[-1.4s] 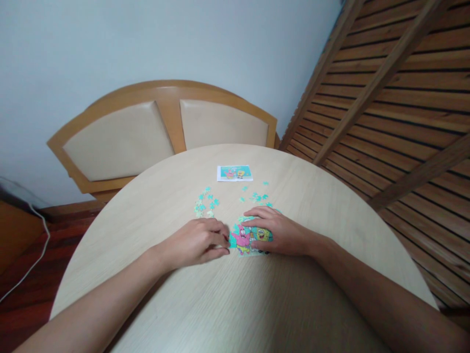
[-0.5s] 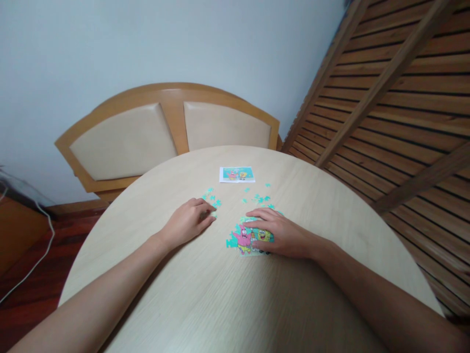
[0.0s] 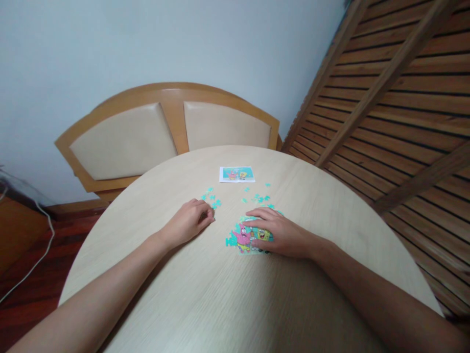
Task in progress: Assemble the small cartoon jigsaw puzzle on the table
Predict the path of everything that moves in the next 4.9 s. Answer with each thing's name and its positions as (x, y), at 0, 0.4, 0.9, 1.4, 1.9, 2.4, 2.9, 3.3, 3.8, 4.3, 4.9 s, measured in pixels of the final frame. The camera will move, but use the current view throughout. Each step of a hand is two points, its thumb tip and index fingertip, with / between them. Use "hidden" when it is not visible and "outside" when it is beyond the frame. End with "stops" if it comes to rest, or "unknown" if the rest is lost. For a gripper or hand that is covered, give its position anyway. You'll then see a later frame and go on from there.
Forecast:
pale green corner jigsaw piece: (213, 216) (212, 219) (222, 226) (226, 238) (226, 242) stops
left hand: (214, 218)/(212, 220) (213, 220)/(211, 219) (222, 229)/(225, 226) (233, 243)/(229, 238) (227, 245)/(228, 245) (228, 245)/(227, 245) (231, 246)/(230, 241) (195, 206)/(196, 207) (204, 214)/(201, 214) (204, 221)/(204, 220) (204, 221)/(201, 222)

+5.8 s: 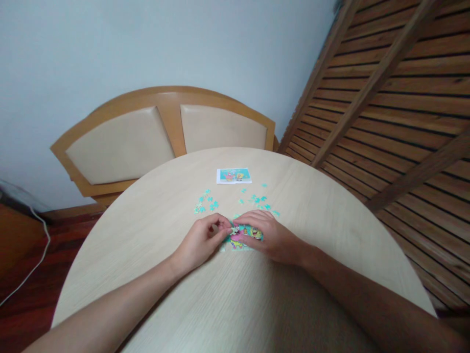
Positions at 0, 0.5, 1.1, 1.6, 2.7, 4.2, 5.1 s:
partly assembled cartoon jigsaw: (245, 233) (246, 233) (233, 230) stops
pale green corner jigsaw piece: (223, 248) hidden hidden hidden (210, 245) stops
small green jigsaw piece: (231, 227) (255, 215) (249, 234) (248, 234) hidden hidden hidden
pale green jigsaw piece: hidden hidden hidden hidden (198, 210) (202, 206) (210, 209)
left hand: (232, 228)/(232, 232) (243, 267)/(256, 247) (230, 255)/(242, 242) (229, 255)/(244, 240) (197, 212)/(196, 212) (201, 208)/(203, 206) (209, 208)/(213, 207)
right hand: (237, 239)/(231, 226) (257, 216)/(251, 217) (249, 236)/(248, 238) (251, 236)/(250, 238) (252, 230)/(246, 228) stops

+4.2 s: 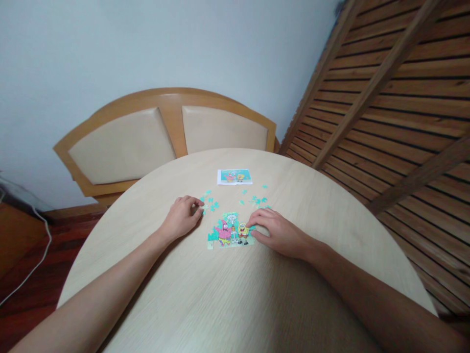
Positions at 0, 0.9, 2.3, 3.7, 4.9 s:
partly assembled cartoon jigsaw: (233, 231) (235, 231) (245, 231) (245, 233) (243, 237)
pale green corner jigsaw piece: (210, 246) (213, 246) (224, 247) (223, 246) (223, 252)
pale green jigsaw piece: (202, 207) (210, 210) (227, 235) (228, 244) hidden
left hand: (202, 208)/(203, 206) (209, 209)/(214, 208) (230, 233)/(231, 235) (225, 232)/(225, 232) (211, 211)/(208, 199)
right hand: (253, 231)/(247, 230) (254, 231)/(250, 230) (249, 241)/(242, 237) (246, 252)/(235, 241) (245, 272)/(229, 254)

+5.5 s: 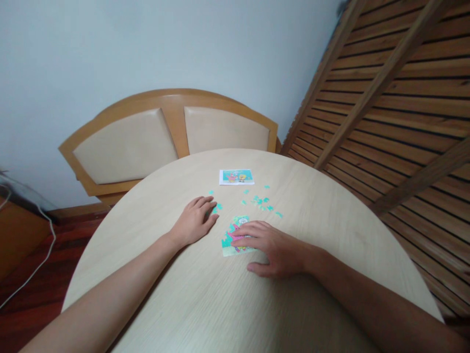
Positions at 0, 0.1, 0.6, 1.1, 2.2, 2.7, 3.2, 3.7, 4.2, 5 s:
partly assembled cartoon jigsaw: (245, 237) (246, 238) (245, 238) (246, 238) (246, 238) (246, 238) (246, 238) (246, 237) (234, 230) (231, 222)
pale green corner jigsaw piece: (225, 252) (226, 253) (225, 255) (226, 254) (226, 254) (226, 254) (226, 254) (225, 255) (215, 246) (215, 239)
small green jigsaw piece: hidden hidden hidden hidden hidden (261, 198) (254, 204) (250, 207) stops
left hand: (217, 215)/(218, 205) (217, 216)/(219, 208) (222, 224)/(228, 214) (229, 237)/(238, 216) (222, 203)/(215, 194) (222, 203)/(223, 199) (230, 212)/(226, 199) (243, 243)/(252, 235) (239, 229)/(243, 221) (235, 221)/(238, 214)
right hand: (249, 271)/(232, 247) (250, 271)/(232, 248) (249, 273)/(231, 248) (265, 212)/(263, 198) (265, 194)/(263, 197) (263, 198)/(259, 199) (254, 212)/(252, 204) (252, 209)/(249, 207) stops

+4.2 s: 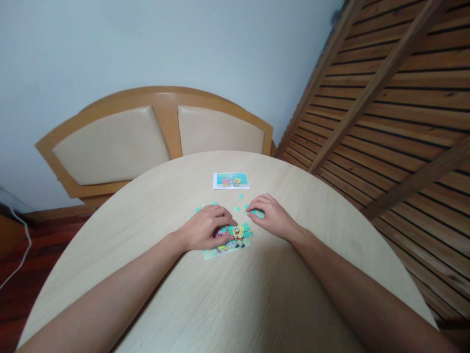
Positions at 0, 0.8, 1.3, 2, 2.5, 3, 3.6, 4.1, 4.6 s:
partly assembled cartoon jigsaw: (228, 237) (224, 229) (224, 227) (224, 226) (224, 226) (224, 226) (228, 239) (237, 242) (233, 243)
pale green corner jigsaw piece: (207, 256) (207, 248) (207, 246) (207, 244) (207, 244) (207, 244) (206, 257) (208, 259) (210, 261)
small green jigsaw piece: (247, 213) (246, 215) (246, 217) (245, 221) (245, 222) (244, 222) (251, 244) hidden hidden
left hand: (233, 238)/(237, 228) (228, 228)/(232, 220) (228, 226)/(232, 218) unknown
right hand: (249, 213)/(247, 213) (248, 216)/(245, 215) (250, 216)/(247, 215) (246, 221)/(246, 222) (246, 223)/(249, 224) (246, 220)/(248, 222) (258, 201)/(253, 201) (262, 199)/(260, 201) (261, 200)/(260, 202)

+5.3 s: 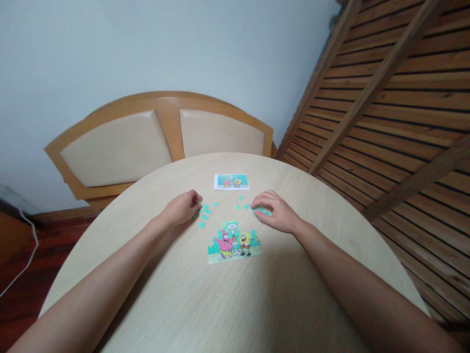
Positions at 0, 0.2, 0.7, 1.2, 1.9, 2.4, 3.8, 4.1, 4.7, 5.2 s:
partly assembled cartoon jigsaw: (234, 242) (234, 242) (230, 231) (230, 229) (226, 225) (226, 226) (239, 239) (239, 239) (251, 251) (251, 251)
pale green corner jigsaw piece: (211, 260) (211, 260) (208, 246) hidden hidden hidden hidden hidden (226, 267) (225, 266)
pale green jigsaw piece: (201, 204) (201, 205) (226, 208) (240, 215) (247, 224) (247, 226) hidden hidden hidden hidden
left hand: (200, 205)/(199, 203) (200, 204)/(200, 204) (227, 204)/(223, 205) (240, 216)/(236, 221) (239, 235)/(241, 228) (239, 235)/(241, 229) (249, 258)/(255, 246) (248, 262)/(256, 246) (240, 232)/(245, 230) (219, 214)/(223, 209)
right hand: (253, 211)/(251, 210) (241, 255)/(231, 230) (235, 222)/(233, 216) (240, 215)/(240, 215) (248, 224)/(248, 226) (249, 226)/(249, 229) (267, 205)/(267, 204) (273, 210)/(274, 207) (263, 203)/(261, 201) (265, 201)/(263, 200)

